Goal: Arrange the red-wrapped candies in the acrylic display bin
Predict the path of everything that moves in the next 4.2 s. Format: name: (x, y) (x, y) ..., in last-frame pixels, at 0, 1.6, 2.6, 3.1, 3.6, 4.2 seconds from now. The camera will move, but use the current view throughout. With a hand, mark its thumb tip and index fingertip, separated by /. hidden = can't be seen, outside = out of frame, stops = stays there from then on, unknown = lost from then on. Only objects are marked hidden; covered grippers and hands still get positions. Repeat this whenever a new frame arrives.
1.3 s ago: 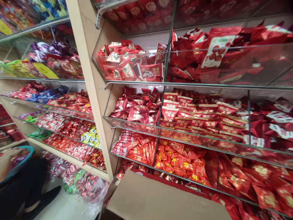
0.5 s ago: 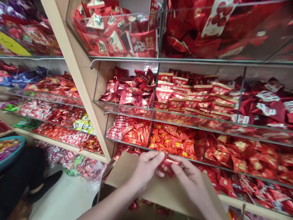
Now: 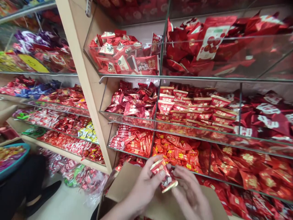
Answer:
red candy packet with gold edges: (164, 176) (221, 151) (197, 90) (193, 90) hidden hidden
red candy packet with gold edges: hidden hidden hidden hidden (185, 118) (171, 166)
left hand: (165, 170)/(162, 156) (160, 110)/(158, 111) unknown
right hand: (173, 188)/(173, 170) (239, 155)/(237, 147) (204, 88)/(201, 89) (201, 86)/(196, 85) (199, 122)/(196, 120) (178, 155)/(175, 156)

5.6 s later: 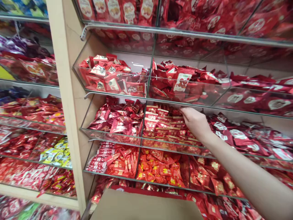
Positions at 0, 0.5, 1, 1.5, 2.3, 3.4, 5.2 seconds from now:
right hand: (182, 113)/(178, 110) (180, 109)/(178, 107) (181, 110)/(179, 109) (185, 111)/(183, 112) (177, 109)/(173, 108) (184, 113)/(180, 113) (187, 146)/(179, 138)

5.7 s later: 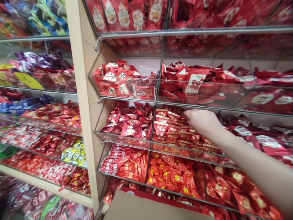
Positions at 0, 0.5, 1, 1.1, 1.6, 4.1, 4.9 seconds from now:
red candy packet with gold edges: hidden (190, 170) (173, 194) (174, 196) (177, 201) (187, 113) (185, 116)
right hand: (189, 115)/(185, 117) (212, 165)/(205, 160) (185, 196)/(183, 193) (185, 192)/(182, 194) (186, 195)/(183, 197) (188, 113)/(186, 114) (183, 114)/(184, 115)

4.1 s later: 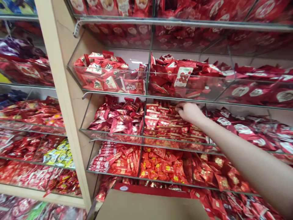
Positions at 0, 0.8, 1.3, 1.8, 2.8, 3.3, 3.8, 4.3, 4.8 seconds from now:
right hand: (177, 108)/(175, 109) (172, 110)/(174, 110) (174, 108)/(175, 110) (176, 108)/(175, 110) (172, 109)/(172, 110) (167, 111)/(167, 111) (168, 108)/(167, 109) (170, 108)/(168, 110) (172, 110)/(169, 107)

